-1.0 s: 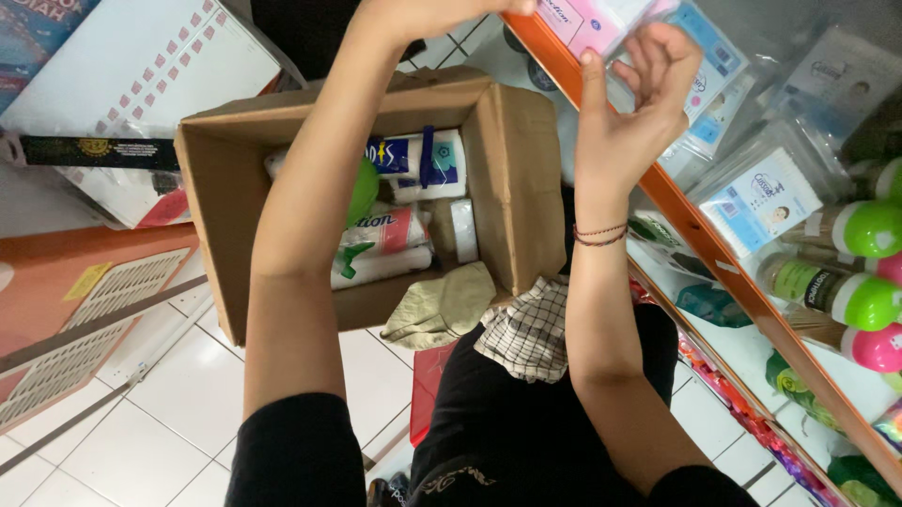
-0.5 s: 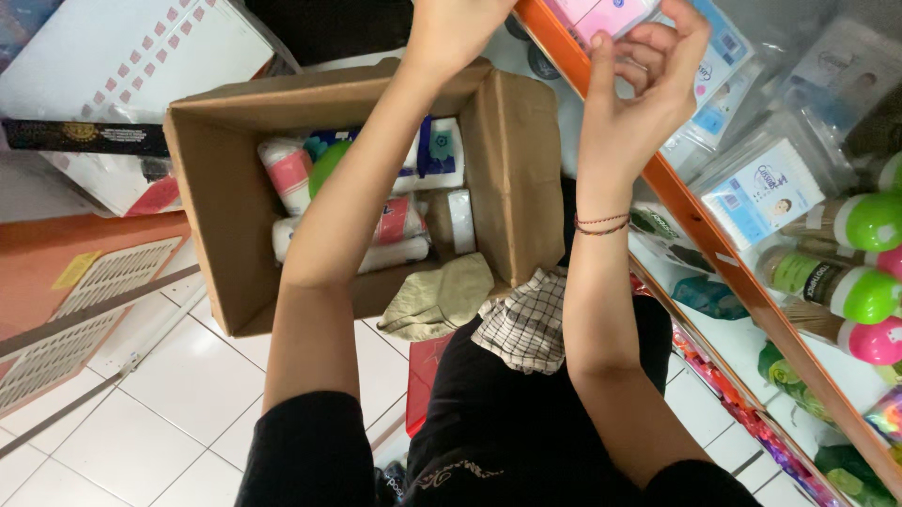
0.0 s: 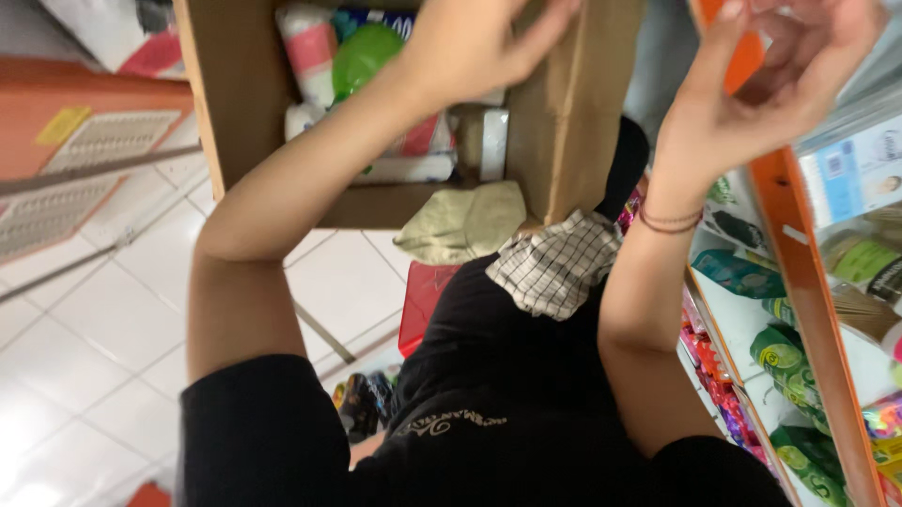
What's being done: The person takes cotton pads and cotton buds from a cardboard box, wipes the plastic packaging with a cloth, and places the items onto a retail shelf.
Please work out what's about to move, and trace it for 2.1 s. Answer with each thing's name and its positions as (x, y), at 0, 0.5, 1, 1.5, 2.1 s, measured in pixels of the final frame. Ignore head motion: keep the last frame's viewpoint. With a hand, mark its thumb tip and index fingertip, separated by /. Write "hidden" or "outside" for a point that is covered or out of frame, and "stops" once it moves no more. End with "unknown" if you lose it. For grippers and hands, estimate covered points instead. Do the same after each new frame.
clear flat box of white cotton buds: (492, 144) (490, 146) (495, 156) (576, 246) (604, 316)
light green cloth: (462, 223) (462, 223) (462, 223) (462, 223) (498, 230)
left hand: (554, 23)/(536, 10) (480, 120)/(498, 117) (476, 136)/(508, 115) (520, 203)/(507, 166) (494, 229)/(490, 189)
right hand: (728, 14)/outside (575, 138)/(590, 123) (562, 151)/(575, 122) (638, 209)/(558, 160) (664, 287)/(600, 220)

